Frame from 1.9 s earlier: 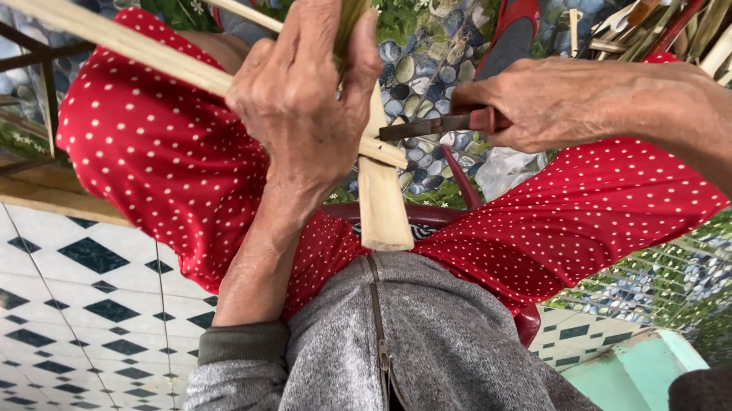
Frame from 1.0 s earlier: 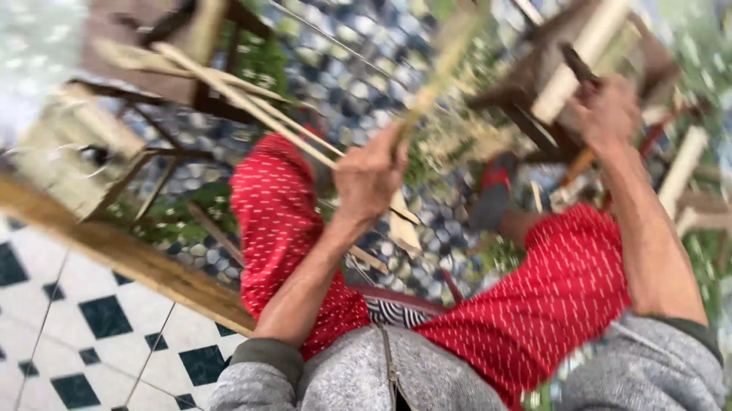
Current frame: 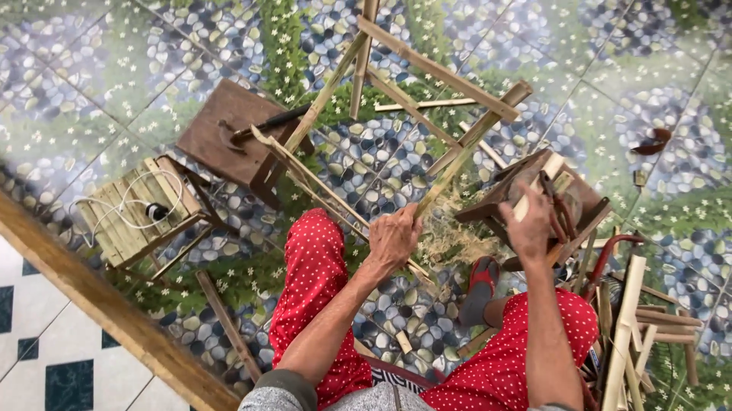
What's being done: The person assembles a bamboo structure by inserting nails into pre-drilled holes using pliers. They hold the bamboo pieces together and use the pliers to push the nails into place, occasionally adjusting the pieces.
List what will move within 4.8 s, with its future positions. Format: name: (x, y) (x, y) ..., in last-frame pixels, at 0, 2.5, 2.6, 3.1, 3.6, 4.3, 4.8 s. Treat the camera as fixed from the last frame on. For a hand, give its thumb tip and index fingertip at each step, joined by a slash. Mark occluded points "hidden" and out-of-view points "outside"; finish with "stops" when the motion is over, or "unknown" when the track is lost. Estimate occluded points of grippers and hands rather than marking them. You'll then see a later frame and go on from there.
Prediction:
left hand: (421, 219)/(415, 212) (423, 213)/(416, 211) (423, 212)/(415, 211) (419, 207)/(411, 206) stops
right hand: (500, 207)/(518, 184) outside outside outside outside outside outside

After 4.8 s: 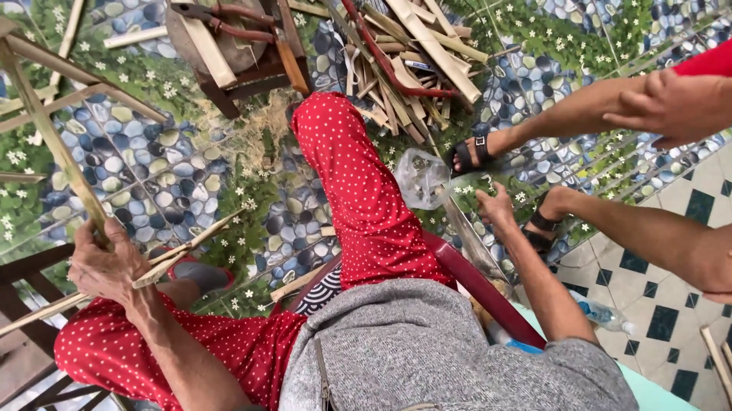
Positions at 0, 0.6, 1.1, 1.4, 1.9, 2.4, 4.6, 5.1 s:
bamboo frame: (55, 139) (51, 139) (52, 147) (56, 149) (63, 154) (58, 144) (53, 142) (52, 140)
right hand: (477, 192)/(495, 181) (440, 161)/(489, 68) (535, 93)/(525, 72) (525, 83)/(519, 72) (509, 54)/(501, 40) (476, 23)/outside unknown

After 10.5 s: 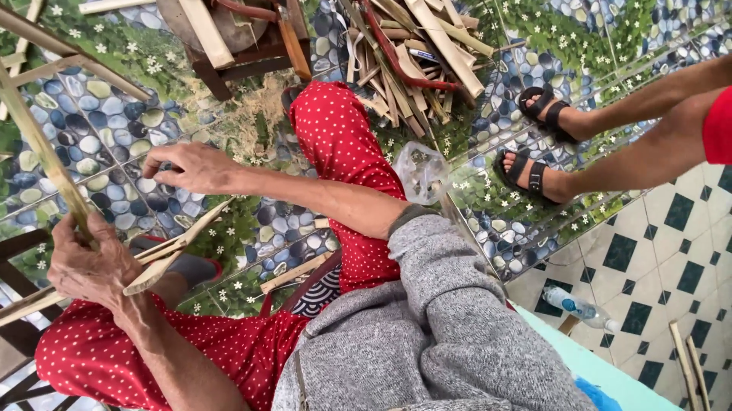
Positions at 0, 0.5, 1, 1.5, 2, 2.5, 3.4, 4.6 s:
bamboo frame: (34, 135) (41, 139) (37, 138) (36, 132) (15, 108) (12, 108) (3, 99) (67, 209)
left hand: (86, 212)/(81, 210) (87, 210)/(82, 209) (90, 208)/(78, 207) (84, 206)/(78, 204) (84, 209)/(73, 204) (87, 205)/(74, 204) (84, 199)/(71, 198) (74, 212)/(59, 211)
right hand: (154, 178)/(148, 177) (146, 168)/(138, 166) (144, 165)/(136, 165) (147, 163)/(134, 161) (146, 167)/(136, 165) (145, 172)/(140, 169) (128, 207)/(135, 203) (138, 235)/(145, 233)

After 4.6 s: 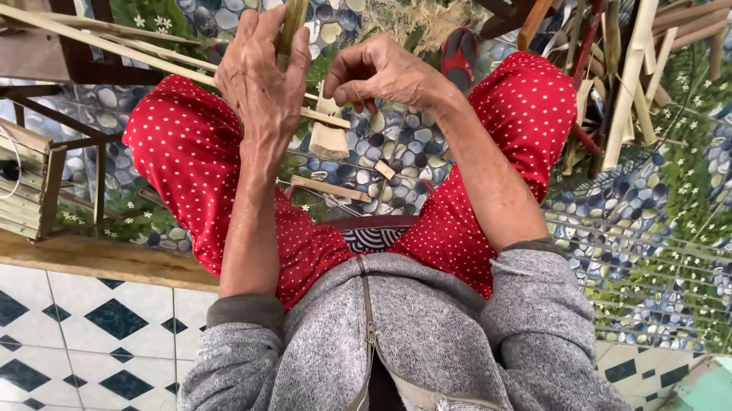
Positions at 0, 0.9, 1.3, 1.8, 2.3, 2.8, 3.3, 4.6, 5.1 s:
bamboo frame: (294, 17) outside outside outside outside outside outside outside outside
left hand: (298, 26)/(284, 12) (296, 23)/(281, 5) (299, 13)/(283, 3) (299, 10)/outside (302, 13)/outside (301, 11)/outside (302, 11)/outside (297, 12)/outside (296, 8)/outside
right hand: (329, 98)/(331, 99) (332, 112)/(328, 108) (333, 106)/(328, 103) (331, 99)/(323, 95) (330, 96)/(312, 93) (333, 93)/(314, 90) (332, 93)/(313, 91) (328, 106)/(310, 100) (329, 98)/(311, 99)

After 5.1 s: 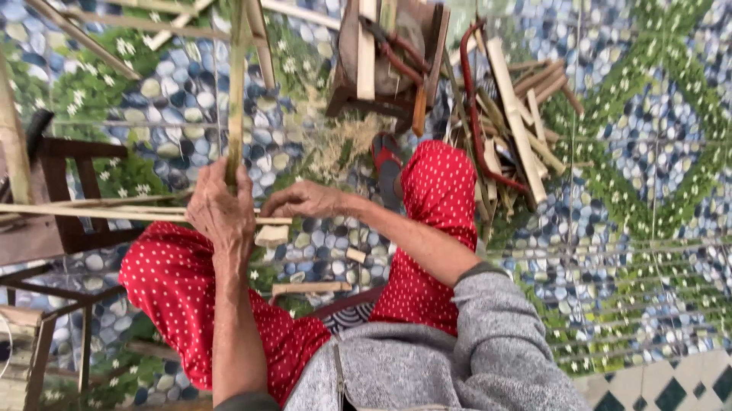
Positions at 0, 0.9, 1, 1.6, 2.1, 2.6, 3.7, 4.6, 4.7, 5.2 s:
bamboo frame: (236, 86) (233, 82) (233, 83) (232, 81) (231, 82) (231, 83) (231, 83) (240, 108) (240, 110) (237, 146)
right hand: (274, 214)/(261, 218) (274, 219)/(268, 214) (274, 219)/(268, 215) (271, 220)/(265, 215) (270, 222)/(266, 217) (269, 223)/(265, 219) (270, 224)/(264, 219) (394, 72)/(406, 41) (393, 75)/(408, 37) unknown

